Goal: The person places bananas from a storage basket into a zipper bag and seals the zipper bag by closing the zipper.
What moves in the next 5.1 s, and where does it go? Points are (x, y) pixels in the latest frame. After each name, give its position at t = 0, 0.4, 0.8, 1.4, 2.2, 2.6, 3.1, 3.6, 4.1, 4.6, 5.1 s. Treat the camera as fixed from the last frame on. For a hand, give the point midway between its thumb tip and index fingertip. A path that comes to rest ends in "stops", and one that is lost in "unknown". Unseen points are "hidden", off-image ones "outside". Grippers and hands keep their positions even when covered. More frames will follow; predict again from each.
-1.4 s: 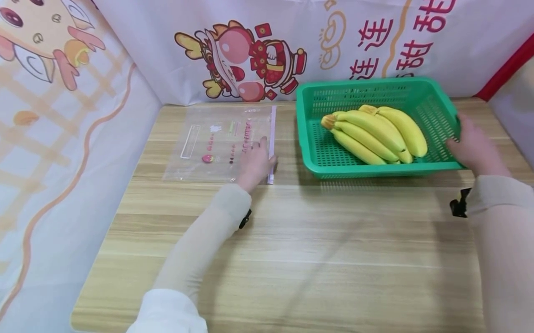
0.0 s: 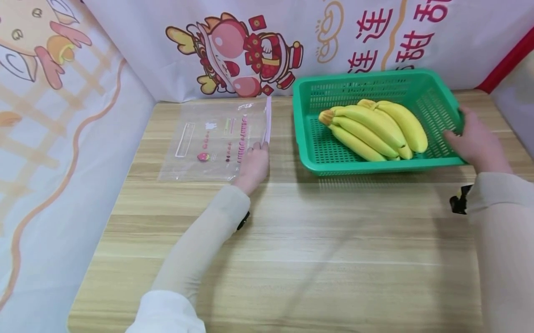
clear plastic zipper bag: (217, 142) (216, 140) (218, 135) (224, 132) (225, 127) (224, 122) (223, 124) (222, 126) (221, 127) (224, 126) (226, 125)
yellow banana bunch: (365, 132) (365, 132) (365, 132) (365, 132) (365, 132) (365, 132) (365, 132) (365, 132) (356, 131) stops
left hand: (262, 149) (259, 147) (257, 143) (259, 137) (251, 131) (250, 128) (246, 131) (243, 132) (245, 133) (248, 135) (251, 134)

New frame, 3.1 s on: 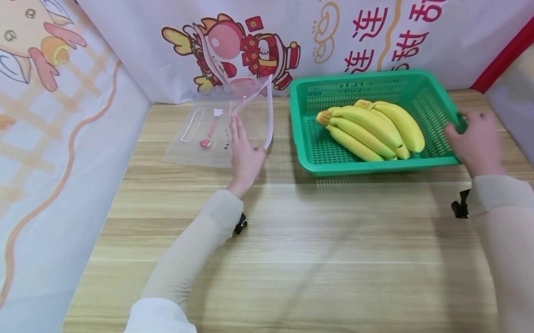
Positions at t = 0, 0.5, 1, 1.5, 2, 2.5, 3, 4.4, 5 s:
clear plastic zipper bag: (220, 127) (220, 128) (220, 128) (222, 128) (223, 128) (224, 127) (225, 125) (217, 116) (219, 114)
yellow banana bunch: (361, 132) (361, 132) (353, 131) (351, 130) (351, 131) (352, 130) (352, 129) (329, 97) (293, 99)
right hand: (452, 118) (417, 109) (370, 124) (365, 124) (365, 125) (365, 123) (367, 123) (351, 97) (309, 100)

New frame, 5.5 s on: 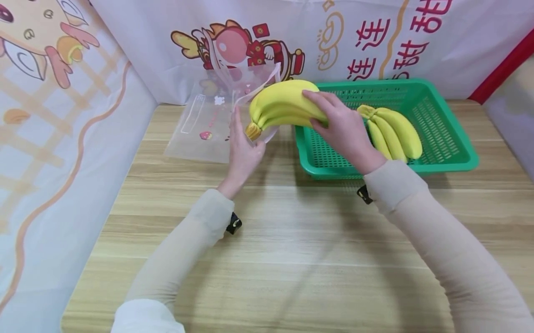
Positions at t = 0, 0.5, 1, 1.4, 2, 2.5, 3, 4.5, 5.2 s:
clear plastic zipper bag: (219, 114) (221, 113) (223, 116) (225, 116) (228, 119) (229, 125) (229, 123) (235, 134) (236, 134)
yellow banana bunch: (289, 105) (280, 106) (278, 106) (277, 107) (274, 108) (268, 107) (266, 108) (261, 138) (261, 138)
left hand: (245, 124) (248, 124) (249, 123) (250, 125) (250, 124) (252, 124) (251, 123) (256, 127) (255, 126)
right hand: (303, 107) (293, 110) (294, 102) (298, 106) (295, 109) (286, 110) (286, 108) (299, 113) (369, 118)

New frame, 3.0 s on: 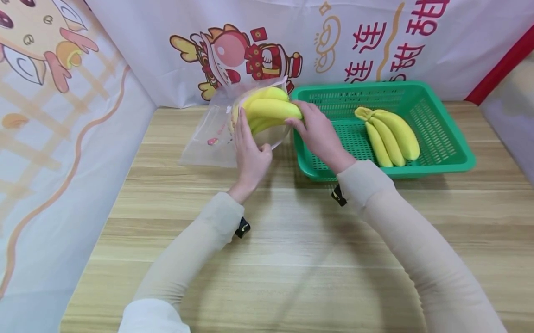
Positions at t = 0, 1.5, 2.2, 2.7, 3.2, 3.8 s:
clear plastic zipper bag: (227, 126) (233, 136) (234, 136) (234, 137) (235, 135) hidden
yellow banana bunch: (264, 110) (259, 140) stops
yellow banana bunch: (390, 136) (390, 136) (390, 136) (386, 135) (383, 135) (379, 134)
right hand: (283, 111) (296, 115) (366, 120) (400, 126) (394, 132) (390, 131)

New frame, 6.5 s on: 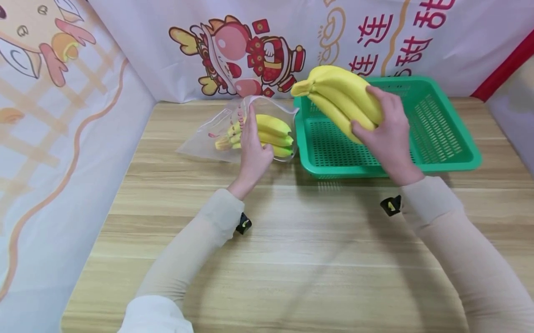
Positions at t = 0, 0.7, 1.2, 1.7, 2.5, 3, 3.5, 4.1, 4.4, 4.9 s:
clear plastic zipper bag: (234, 130) (234, 129) (233, 128) (234, 128) (232, 128) (229, 127) (233, 124) (234, 123) (233, 121) (240, 118)
yellow banana bunch: (260, 135) (260, 135) (260, 135) (260, 135) (260, 135) (260, 135) (275, 147) (278, 148) (276, 147) (273, 141)
yellow banana bunch: (340, 99) (310, 111) (304, 111) (299, 112) (291, 118) (286, 120) (279, 116) (273, 117) (273, 115) (265, 110)
left hand: (256, 125) (255, 124) (257, 123) (260, 123) (260, 122) (254, 120) (258, 113) (255, 110) (255, 107) (252, 99)
right hand: (356, 104) (327, 118) (319, 122) (312, 124) (299, 126) (300, 123) (289, 122) (288, 122) (286, 121) (281, 119)

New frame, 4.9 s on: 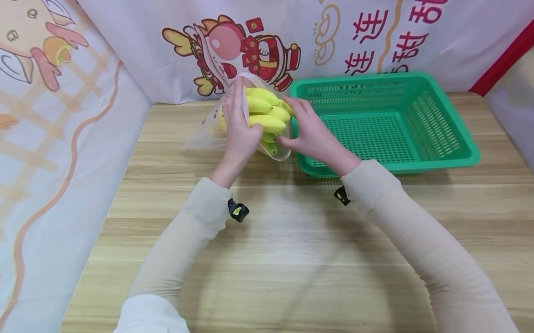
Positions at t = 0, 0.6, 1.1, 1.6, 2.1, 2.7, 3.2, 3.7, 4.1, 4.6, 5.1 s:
clear plastic zipper bag: (234, 118) (244, 113) (245, 112) (244, 112) (246, 116) (247, 117) (248, 117) (246, 115) (244, 111) (245, 122) (251, 124)
yellow banana bunch: (267, 141) (263, 133) (262, 131) (259, 128) (259, 132) (262, 129) (264, 127) (264, 127) (263, 130) (266, 134) (269, 139)
yellow banana bunch: (259, 110) (246, 106) (244, 105) (239, 104) (236, 108) (233, 117) (234, 115) (234, 117) (228, 122) (227, 136) (229, 142)
left hand: (246, 99) (232, 88) (232, 86) (230, 82) (225, 81) (220, 97) (210, 110) (212, 121) (195, 102) (178, 81) (195, 82)
right hand: (276, 118) (275, 117) (278, 117) (274, 116) (274, 114) (286, 111) (289, 108) (287, 104) (290, 90) (302, 76) (306, 76)

